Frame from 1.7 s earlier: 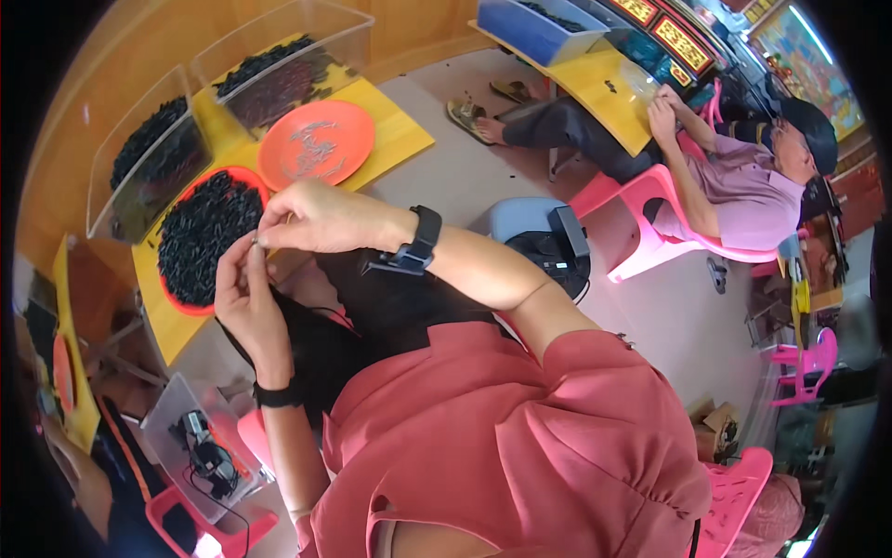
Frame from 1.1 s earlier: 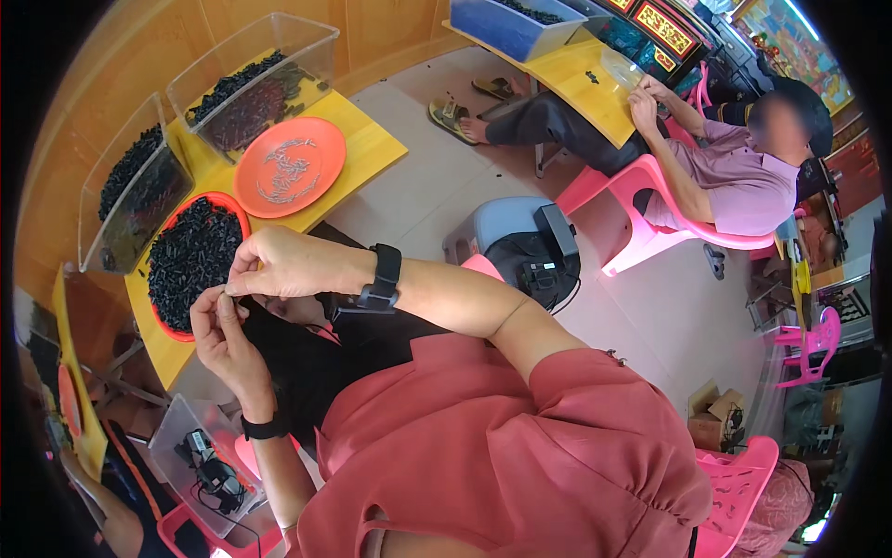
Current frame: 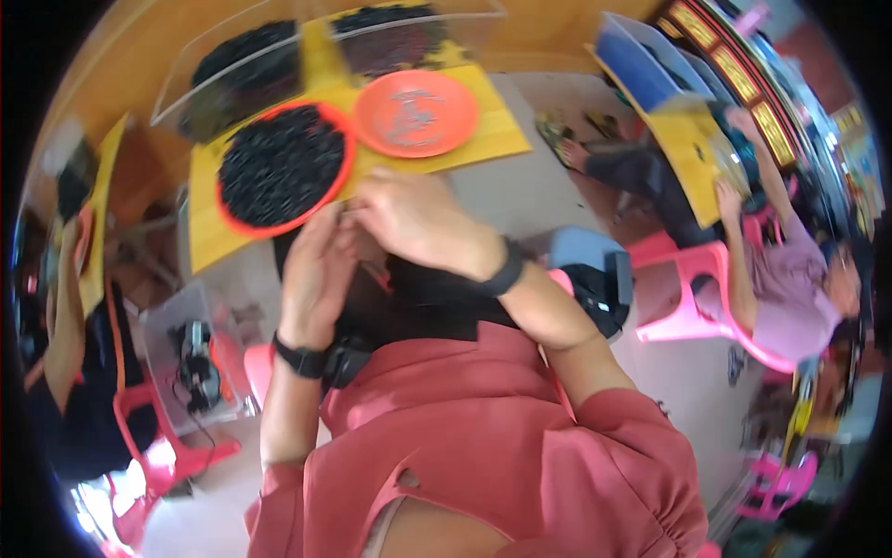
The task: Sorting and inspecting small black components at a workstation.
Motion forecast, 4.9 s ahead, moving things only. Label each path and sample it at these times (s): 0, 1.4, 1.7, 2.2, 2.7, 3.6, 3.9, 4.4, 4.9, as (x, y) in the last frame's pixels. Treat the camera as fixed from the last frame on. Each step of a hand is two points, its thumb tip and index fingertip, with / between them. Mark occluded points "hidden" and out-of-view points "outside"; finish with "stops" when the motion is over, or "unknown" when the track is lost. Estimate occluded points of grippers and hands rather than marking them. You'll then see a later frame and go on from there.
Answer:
small black plastic sleeve: (344, 208) (347, 210) (353, 208) (358, 211) (379, 223) (294, 189) (276, 190) (279, 193) (284, 193)
tiny metal spring: hidden (357, 182) (352, 194) (352, 205) hidden hidden hidden hidden hidden
left hand: (329, 209)/(348, 203) (345, 210)/(353, 186) (355, 218)/(354, 185) (362, 222)/(345, 179) (380, 228)/(368, 185) (283, 193)/(292, 183) (265, 194)/(274, 182) (267, 195)/(276, 186) (271, 196)/(280, 187)
right hand: (369, 215)/(371, 209) (368, 172)/(359, 173) (366, 181)/(357, 179) (367, 201)/(358, 194) (394, 211)/(377, 210) (361, 151)/(365, 145) (347, 150)/(353, 143) (349, 152)/(354, 147) (345, 140)/(347, 140)

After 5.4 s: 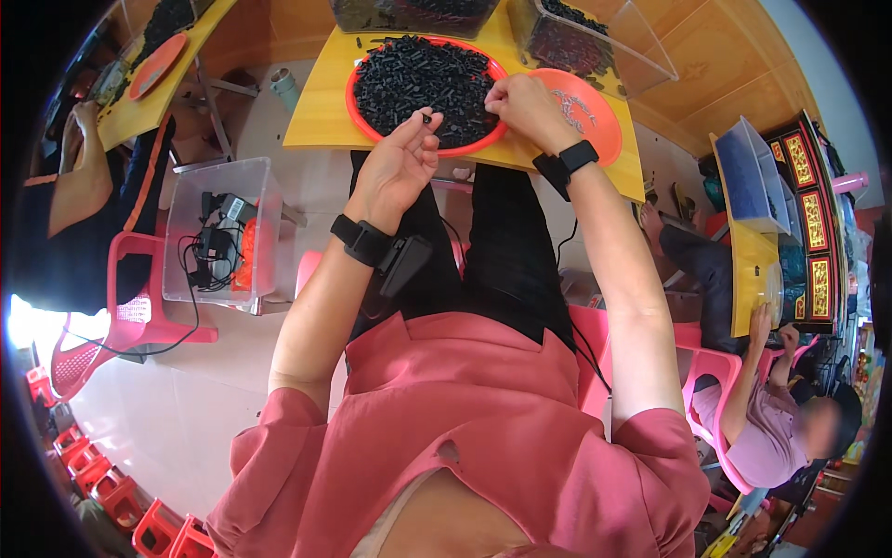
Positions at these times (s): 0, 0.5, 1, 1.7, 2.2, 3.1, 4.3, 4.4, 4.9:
small black plastic sleeve: (426, 119) (426, 118) (428, 118) (474, 132) (481, 137) (485, 139) (488, 154) stops
small black plastic insert: hidden hidden hidden (493, 133) (493, 146) hidden hidden hidden (497, 155)
left hand: (415, 114)/(426, 111) (415, 115)/(427, 111) (418, 114)/(427, 112) (456, 126)/(474, 120) (467, 131)/(483, 122) (477, 134)/(486, 126) stops
right hand: (489, 103)/(490, 104) (487, 96)/(489, 93) (485, 100)/(482, 98) (501, 143)/(510, 133) (499, 161)/(512, 150) (494, 169)/(510, 164) (502, 166)/(500, 163) (505, 165)/(502, 162) (510, 163)/(505, 155)

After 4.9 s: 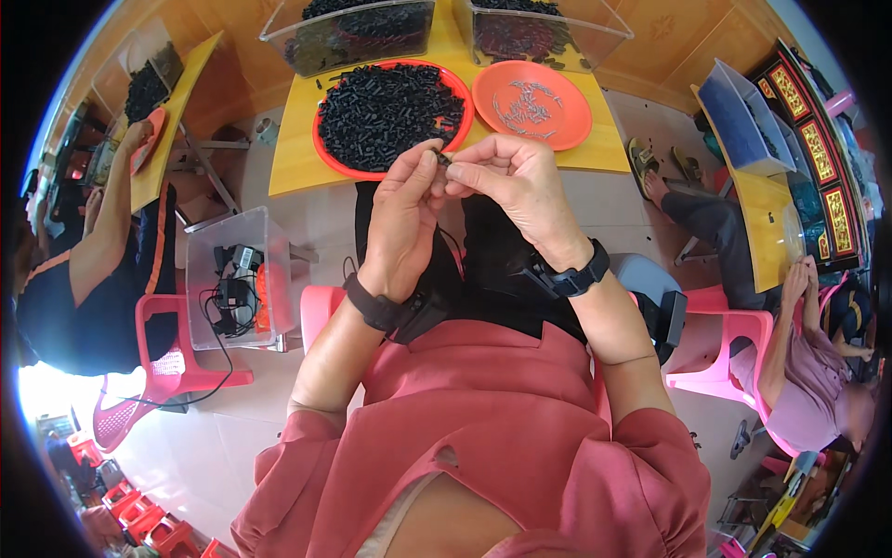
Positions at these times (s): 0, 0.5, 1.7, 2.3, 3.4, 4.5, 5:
small black plastic sleeve: (440, 158) (436, 149) (471, 155) (493, 169) (502, 172) hidden hidden
left hand: (426, 154)/(439, 144) (423, 150)/(437, 136) (459, 157)/(470, 158) (483, 161)/(496, 185) (489, 170)/(506, 201) (493, 188)/(513, 203) (507, 202)/(520, 217)
right hand: (458, 169)/(454, 162) (455, 164)/(457, 146) (471, 178)/(466, 150) (484, 180)/(499, 158) (497, 184)/(528, 169) (544, 3)/(558, 18) (483, 96)/(486, 91)

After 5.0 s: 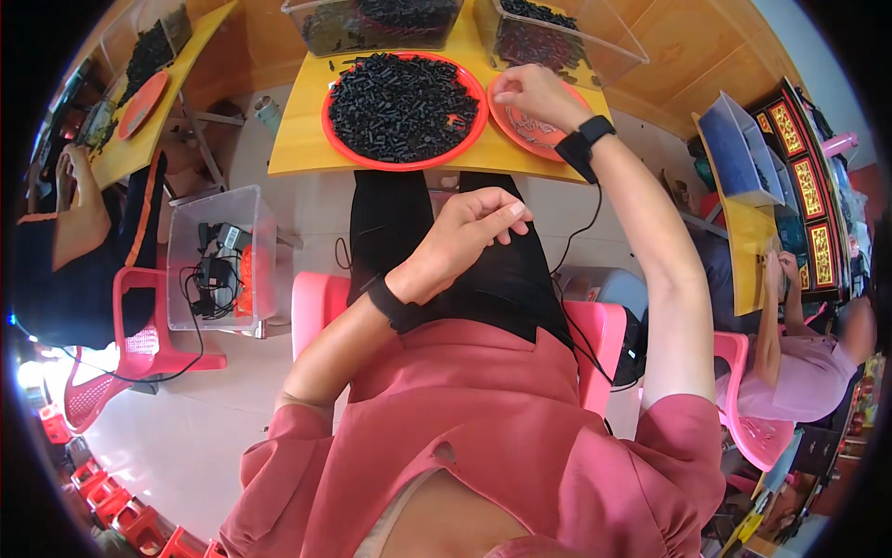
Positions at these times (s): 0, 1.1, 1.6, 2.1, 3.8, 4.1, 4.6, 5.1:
small black plastic sleeve: hidden (480, 174) (473, 171) hidden (506, 178) (474, 153) (400, 110) (417, 116)
left hand: (520, 207)/(529, 223) (476, 175)/(477, 162) (460, 164)/(468, 162) unknown
right hand: (499, 99)/(501, 95) (489, 162)/(481, 148) (559, 133)/(560, 129) (563, 142)/(564, 138) (515, 188)/(520, 181) (499, 157)/(496, 149) (447, 108)/(464, 103) (460, 104)/(455, 106)

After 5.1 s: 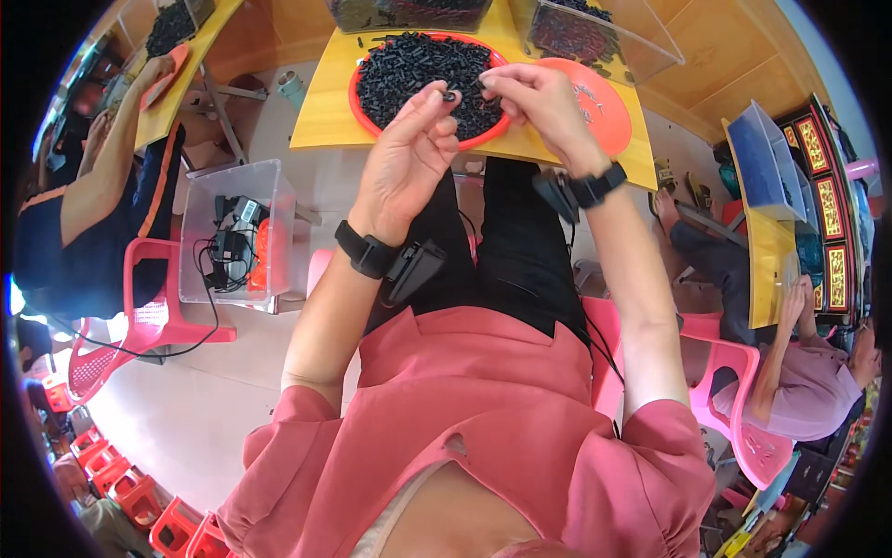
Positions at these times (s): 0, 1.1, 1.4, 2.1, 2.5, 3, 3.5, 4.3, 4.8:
small black plastic sleeve: (449, 96) (494, 127) (499, 132) (507, 145) (507, 145) (524, 144) (532, 163) (530, 180) hidden
small black plastic insert: (484, 86) (505, 134) (509, 142) (516, 152) hidden hidden hidden (536, 183) hidden
left hand: (426, 95)/(442, 85) (477, 126)/(485, 112) (482, 128)/(486, 117) (493, 137)/(496, 126) (495, 139)/(498, 123) (523, 151)/(525, 155) (529, 167)/(526, 191) (518, 157)/(528, 189) (519, 158)/(531, 185)
right hand: (492, 88)/(486, 89) (519, 150)/(513, 137) (517, 155)/(520, 130) (517, 163)/(528, 115) (518, 156)/(531, 105) (523, 176)/(529, 140) (527, 190)/(549, 163) (533, 192)/(548, 186) (569, 36)/(570, 39)

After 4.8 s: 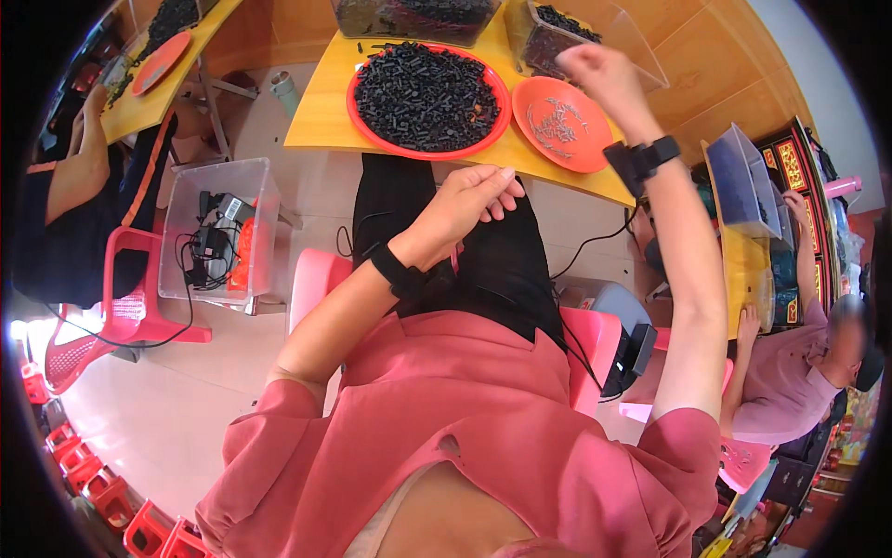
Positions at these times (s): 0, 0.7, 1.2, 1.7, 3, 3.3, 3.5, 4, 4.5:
small black plastic sleeve: hidden hidden (478, 145) (479, 155) (483, 160) (480, 159) (481, 160) (446, 140) (457, 140)
left hand: (508, 171)/(518, 197) (512, 173)/(521, 198) (467, 144)/(475, 139) (466, 150)/(470, 148) (473, 153)/(481, 150) (470, 152)/(479, 148) (470, 153)/(479, 149) (435, 137)/(454, 134) (445, 137)/(465, 139)
right hand: (564, 58)/(564, 61) (494, 105)/(501, 104) (494, 144)/(484, 143) (571, 141)/(573, 136) (571, 145)/(575, 145) (584, 149)/(585, 149) (582, 155)/(584, 157) (556, 135)/(552, 133) (552, 127)/(552, 124)

